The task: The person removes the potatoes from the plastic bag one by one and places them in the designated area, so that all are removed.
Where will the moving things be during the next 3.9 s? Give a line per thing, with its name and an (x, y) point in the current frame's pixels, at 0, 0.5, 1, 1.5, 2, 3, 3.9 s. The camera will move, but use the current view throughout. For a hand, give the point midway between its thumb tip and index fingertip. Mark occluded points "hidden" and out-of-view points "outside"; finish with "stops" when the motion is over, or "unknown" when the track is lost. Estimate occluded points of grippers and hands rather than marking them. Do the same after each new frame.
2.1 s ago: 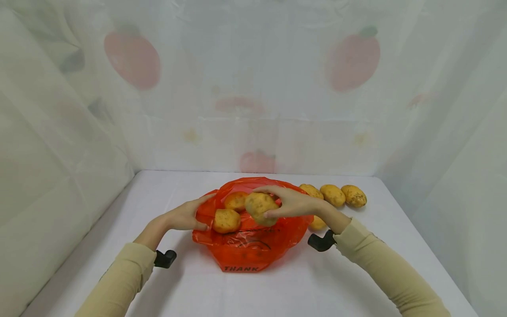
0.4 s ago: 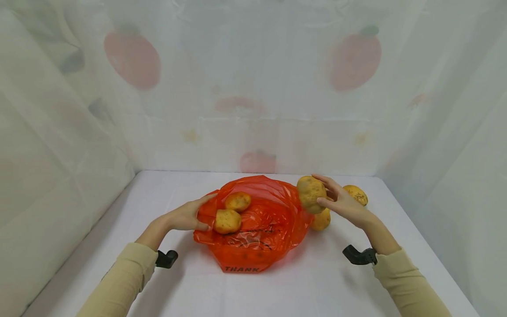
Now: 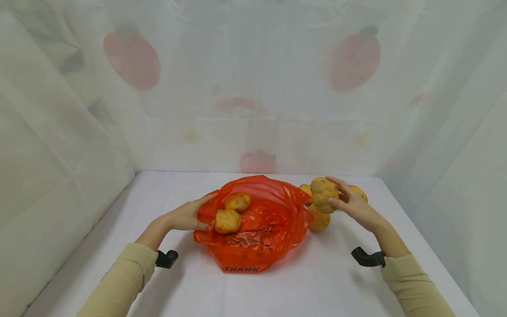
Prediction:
brownish speckled potato: (324, 195) (335, 201) (341, 207) (344, 214) (345, 218) (345, 219) (341, 219)
right hand: (323, 190) (334, 195) (339, 201) (341, 208) stops

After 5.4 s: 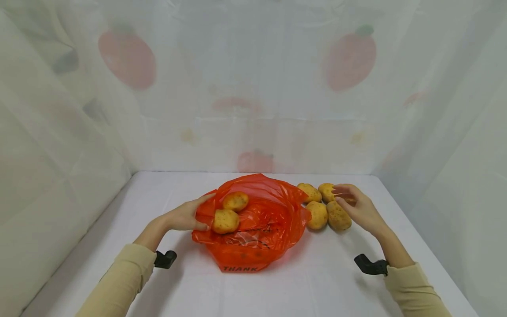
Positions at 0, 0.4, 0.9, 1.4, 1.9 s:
right hand: (330, 194) (320, 194) (300, 197) (278, 200) (262, 200)

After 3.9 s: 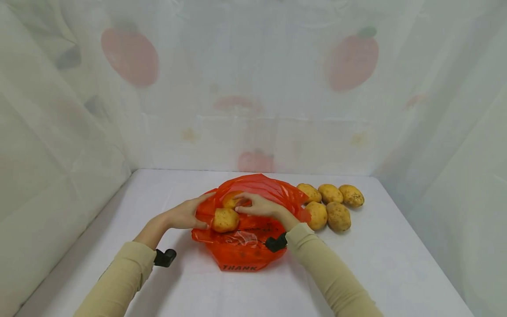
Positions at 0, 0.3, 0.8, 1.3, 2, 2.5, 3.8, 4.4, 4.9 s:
large oval yellow potato: (225, 220) (225, 220) (225, 220) (225, 220) (225, 219) (225, 219) (232, 216) (235, 214) (239, 211)
right hand: (229, 206) (226, 209) (224, 212) (221, 213) (218, 215) (217, 218) (227, 215) (228, 214) (232, 211)

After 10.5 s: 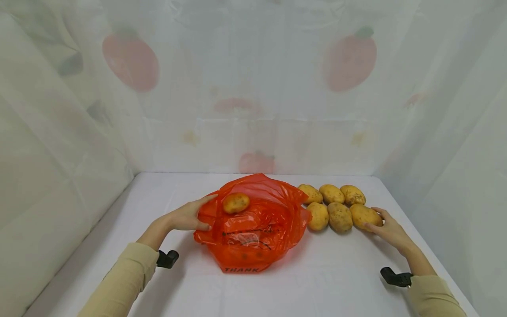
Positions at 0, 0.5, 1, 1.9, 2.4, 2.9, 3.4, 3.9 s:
right hand: (364, 218) (364, 217) (364, 216) (363, 202) (350, 194) (332, 189) (313, 184) (292, 180)

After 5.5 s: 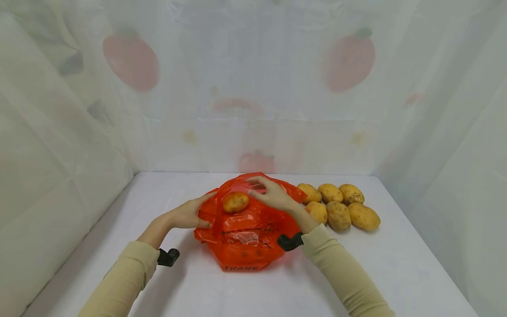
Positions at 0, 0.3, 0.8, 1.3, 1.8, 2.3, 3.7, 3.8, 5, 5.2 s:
oval yellow potato: (235, 203) (235, 203) (235, 203) (235, 203) (236, 202) (235, 205) (235, 205) (236, 205) (238, 197) (243, 196)
right hand: (242, 188) (239, 192) (238, 193) (237, 195) (234, 196) (232, 201) (230, 204) (230, 204) (234, 198) (240, 197)

